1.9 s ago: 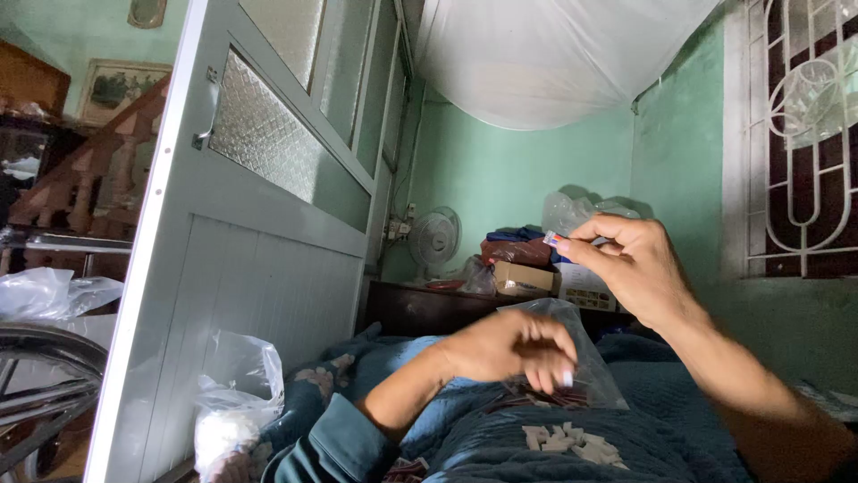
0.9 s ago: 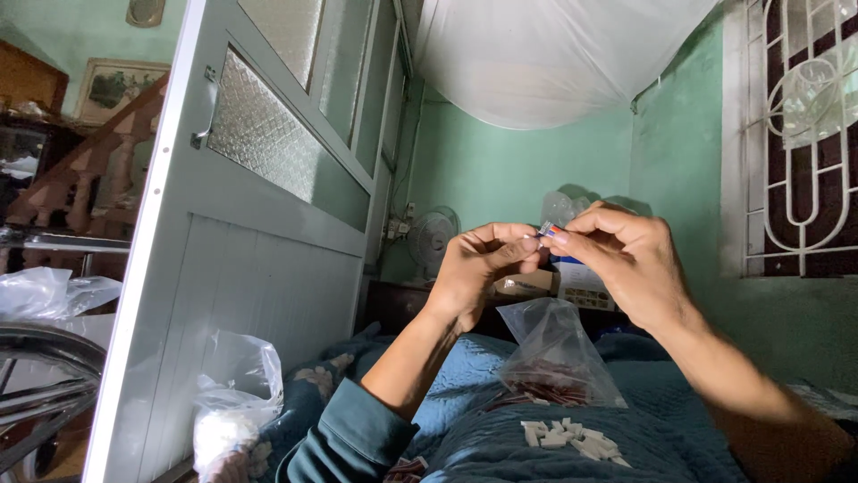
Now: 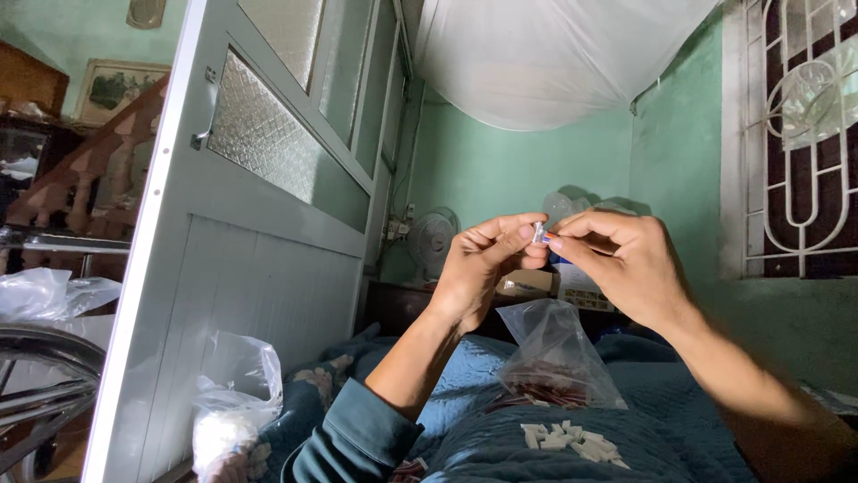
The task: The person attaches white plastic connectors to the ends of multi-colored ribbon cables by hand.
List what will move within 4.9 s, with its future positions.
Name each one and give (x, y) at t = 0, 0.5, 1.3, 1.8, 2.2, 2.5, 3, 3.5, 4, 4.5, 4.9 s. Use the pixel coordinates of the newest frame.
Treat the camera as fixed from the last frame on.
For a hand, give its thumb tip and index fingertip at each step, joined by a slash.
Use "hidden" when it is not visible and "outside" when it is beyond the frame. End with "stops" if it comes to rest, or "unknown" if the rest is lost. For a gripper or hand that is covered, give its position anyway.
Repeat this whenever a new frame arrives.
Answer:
left hand: (534, 231)/(541, 218) (536, 236)/(542, 224) (541, 248)/(544, 225) (541, 245)/(549, 228) (541, 245)/(549, 227) (542, 247)/(552, 229) (540, 246)/(549, 227) (537, 226)/(542, 233) (540, 227)/(545, 238) (539, 223)/(541, 238) (544, 228)/(546, 243)

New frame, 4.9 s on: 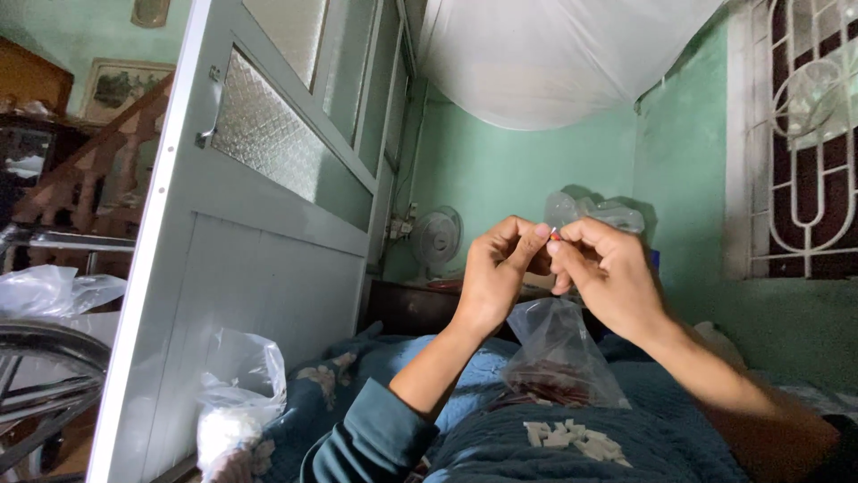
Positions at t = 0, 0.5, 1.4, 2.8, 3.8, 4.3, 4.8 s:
multi-colored ribbon cable: (555, 237) (533, 255) (535, 270) hidden hidden hidden hidden
small white plastic connector: (552, 229) (513, 216) (525, 226) hidden hidden hidden hidden
multi-colored ribbon cable: hidden hidden hidden (592, 348) (589, 298) (557, 233) (568, 232)
multi-colored ribbon cable: hidden hidden hidden (559, 390) (539, 314) hidden hidden
left hand: (547, 229)/(549, 243) (522, 229)/(514, 217) (534, 238)/(530, 224) (430, 401)/(443, 396) (521, 291)/(519, 286) (575, 251)/(579, 256) (570, 268)/(574, 272)
right hand: (554, 244)/(551, 251) (554, 416)/(591, 406) (556, 402)/(565, 402) (599, 327)/(594, 329) (598, 286)/(592, 280) (584, 233)/(582, 228) (554, 253)/(556, 251)

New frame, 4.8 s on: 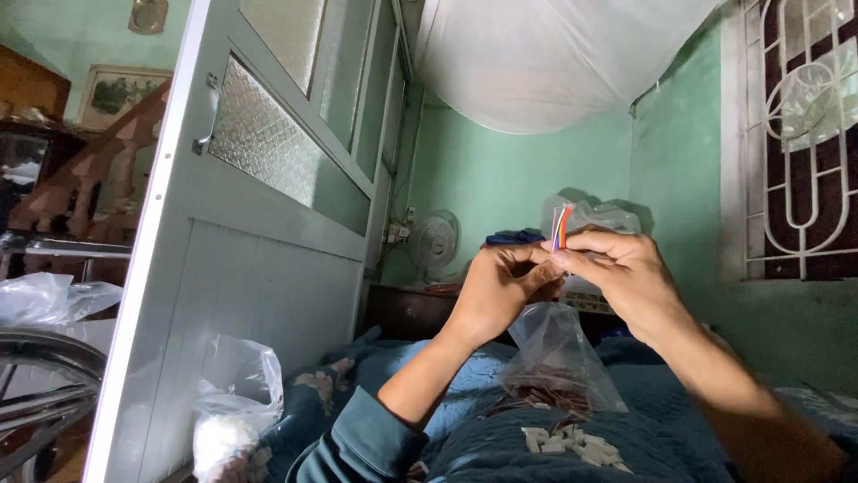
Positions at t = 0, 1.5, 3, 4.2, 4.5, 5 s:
multi-colored ribbon cable: (560, 232) (576, 276) (546, 234) (561, 213) (563, 217) (548, 223)
left hand: (563, 268)/(567, 272) (572, 216)/(566, 222) (531, 435)/(561, 437) (554, 233)/(550, 218) (547, 236)/(543, 227) (522, 215)/(531, 208)
right hand: (547, 254)/(549, 251) (552, 233)/(561, 247) (548, 239)/(549, 245) (558, 218)/(562, 219) (553, 221)/(554, 226) (550, 231)/(552, 230)

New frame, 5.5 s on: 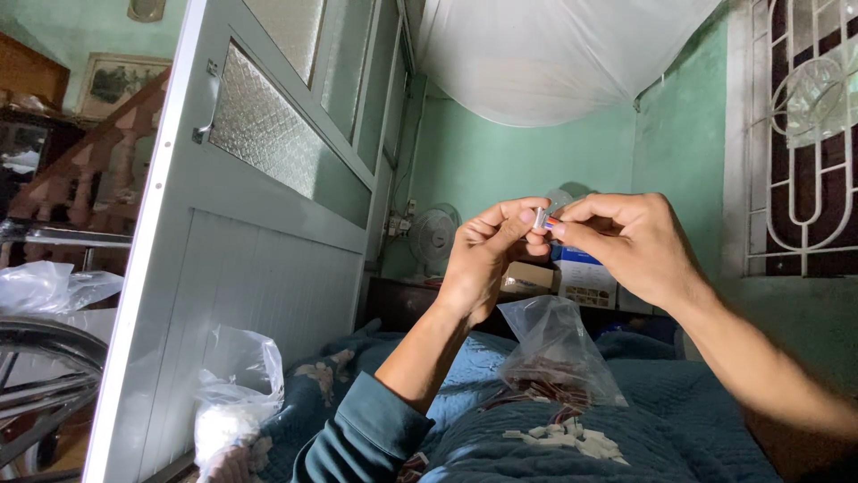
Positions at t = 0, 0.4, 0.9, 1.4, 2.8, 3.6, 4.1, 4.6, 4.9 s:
left hand: (535, 214)/(544, 203) (536, 217)/(545, 208) (547, 238)/(553, 219) (549, 232)/(557, 212) (547, 231)/(552, 211) (540, 217)/(547, 222) (548, 219)/(548, 231) stops
right hand: (556, 231)/(554, 233) (559, 232)/(553, 237) (561, 238)/(558, 246) (564, 230)/(555, 236) (566, 238)/(564, 248) (555, 233)/(553, 243) stops

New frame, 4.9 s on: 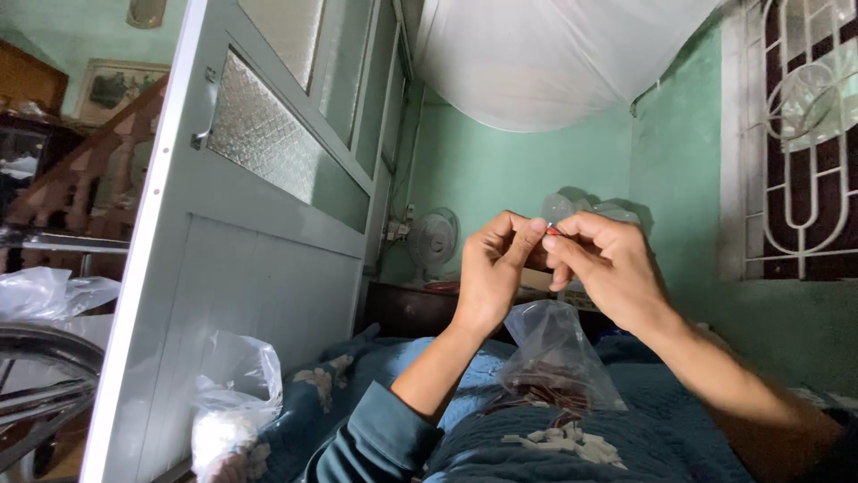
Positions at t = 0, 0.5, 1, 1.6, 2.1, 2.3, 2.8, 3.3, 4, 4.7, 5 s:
multi-colored ribbon cable: (552, 232) (534, 244) (536, 256) (457, 329) hidden hidden hidden hidden hidden hidden hidden
small white plastic connector: (548, 225) (507, 210) (517, 214) hidden hidden hidden hidden hidden hidden hidden hidden
multi-colored ribbon cable: hidden hidden hidden (571, 311) (547, 226) (548, 215) (573, 212) (549, 201) (561, 247) (580, 250) (592, 248)
left hand: (541, 221)/(543, 239) (525, 224)/(511, 205) (527, 232)/(523, 210) (482, 295)/(473, 304) (533, 271)/(532, 257) (545, 245)/(542, 242) (556, 256)/(543, 236) (548, 236)/(547, 238) (567, 277)/(565, 278) (583, 207)/(577, 205) (589, 201)/(581, 197)
right hand: (550, 239)/(549, 250) (542, 409)/(544, 392) (580, 422)/(586, 418) (598, 316)/(596, 321) (554, 254)/(559, 251) (556, 232)/(557, 227) (552, 212)/(559, 217) (536, 223)/(536, 218) (557, 228)/(566, 234) (567, 221)/(578, 230) (581, 222)/(591, 235)

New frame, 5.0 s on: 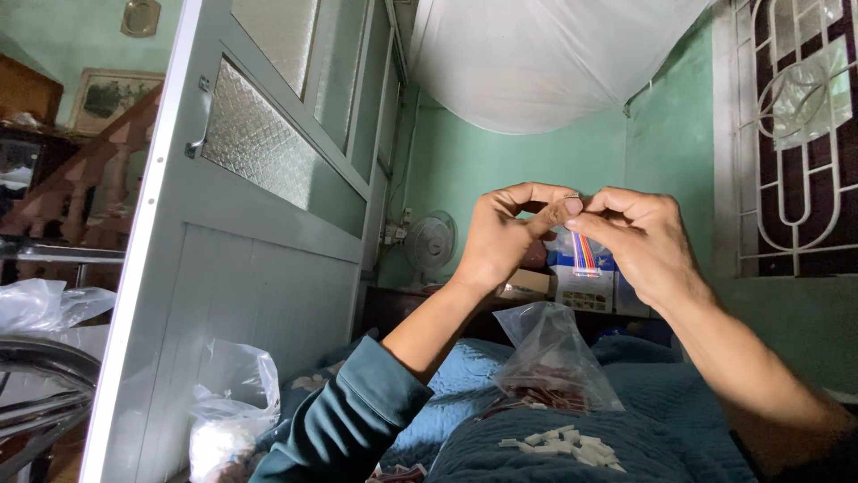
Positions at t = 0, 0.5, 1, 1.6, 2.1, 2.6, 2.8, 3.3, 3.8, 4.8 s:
multi-colored ribbon cable: (582, 247) (593, 237) (607, 228) (549, 240) (531, 250) (539, 237) (537, 236) (527, 229) (524, 229) (524, 240)
left hand: (577, 201)/(570, 197) (591, 193)/(589, 190) (602, 178)/(596, 183) (544, 421)/(575, 408) (561, 437)/(569, 434) (504, 245)/(503, 224) (502, 239)/(500, 224) (506, 225)/(510, 213) (510, 220)/(516, 210) (518, 244)/(520, 226)
right hand: (571, 222)/(581, 234) (576, 206)/(588, 220) (591, 195)/(606, 212) (552, 245)/(551, 252) (537, 254)/(542, 266) (545, 241)/(546, 243) (542, 239)/(541, 244) (534, 233)/(534, 236) (528, 231)/(528, 239) (530, 245)/(532, 252)

